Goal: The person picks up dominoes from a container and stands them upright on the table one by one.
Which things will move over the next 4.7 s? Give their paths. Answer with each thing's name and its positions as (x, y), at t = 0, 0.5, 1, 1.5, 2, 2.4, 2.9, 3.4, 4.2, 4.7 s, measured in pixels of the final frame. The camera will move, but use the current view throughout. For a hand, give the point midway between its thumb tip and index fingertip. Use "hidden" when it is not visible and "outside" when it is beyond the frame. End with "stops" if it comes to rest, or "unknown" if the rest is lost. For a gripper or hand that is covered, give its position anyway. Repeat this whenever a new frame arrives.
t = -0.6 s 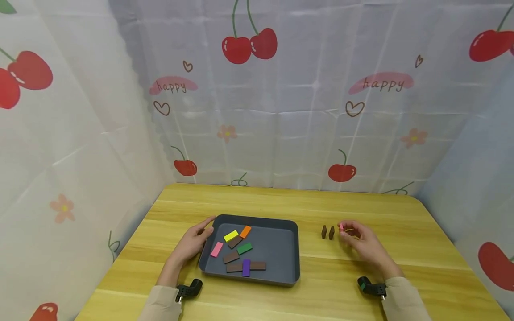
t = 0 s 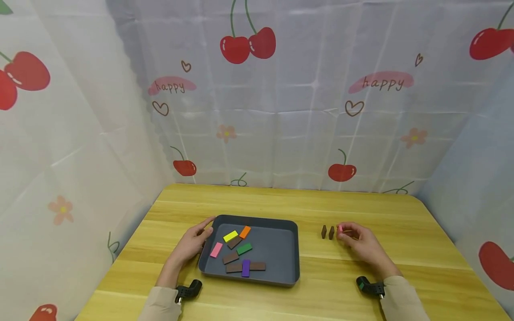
right hand: (339, 231) (338, 231) (339, 231) (339, 232) (339, 233) (340, 233) (344, 227) (331, 227) (302, 227) (283, 226)

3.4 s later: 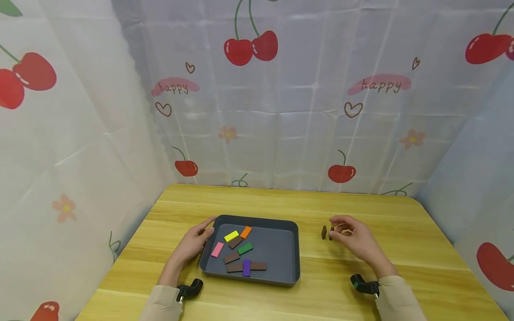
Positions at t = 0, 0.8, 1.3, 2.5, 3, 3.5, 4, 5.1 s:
brown domino: (259, 266) (259, 266) (259, 266) (259, 266) (259, 266) (258, 266) (258, 259) (258, 254)
right hand: (332, 226) (302, 226) (284, 225) (257, 236) (253, 247) (257, 255) (257, 251) (256, 250)

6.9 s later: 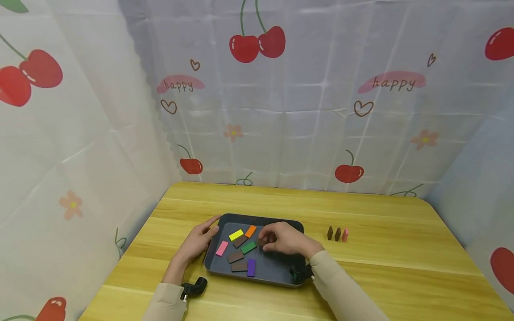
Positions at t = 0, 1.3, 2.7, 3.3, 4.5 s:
brown domino: (263, 240) (292, 231) (328, 234) (343, 234) (351, 234)
right hand: (263, 245) (290, 236) (326, 237) (342, 234) (351, 233)

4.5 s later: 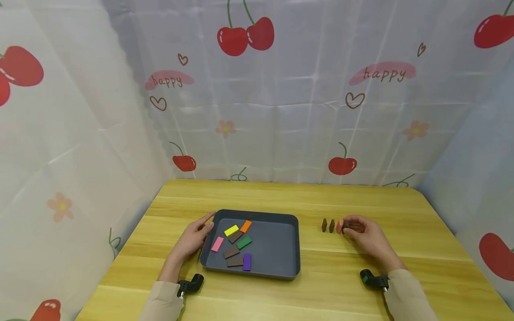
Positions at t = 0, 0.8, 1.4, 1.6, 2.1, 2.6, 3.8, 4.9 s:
right hand: (345, 225) (345, 226) (344, 225) (345, 223) (345, 219) (334, 220) (288, 224) (269, 225)

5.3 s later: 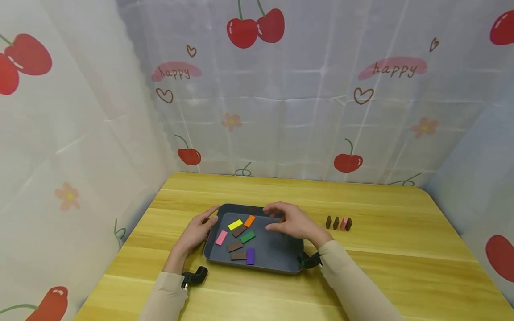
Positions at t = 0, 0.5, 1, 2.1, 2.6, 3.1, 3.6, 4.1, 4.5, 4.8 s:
green domino: (247, 236) (247, 236) (247, 236) (249, 236) (250, 236) (251, 236) (251, 233) (250, 224) (256, 220) (259, 219)
right hand: (266, 219) (257, 224) (250, 232) (249, 237) (251, 238) (251, 237) (251, 234) (253, 226) (257, 223) (261, 221)

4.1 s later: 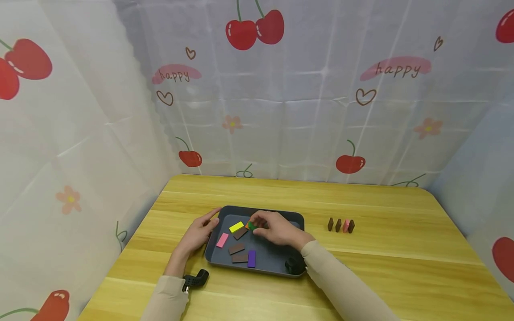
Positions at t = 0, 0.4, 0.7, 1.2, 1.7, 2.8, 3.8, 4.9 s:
green domino: (251, 226) (257, 222) (260, 222) (268, 221) (279, 223) (314, 226) (354, 233) (359, 228)
right hand: (254, 229) (258, 225) (262, 224) (270, 224) (281, 225) (315, 229) (353, 235) (360, 228)

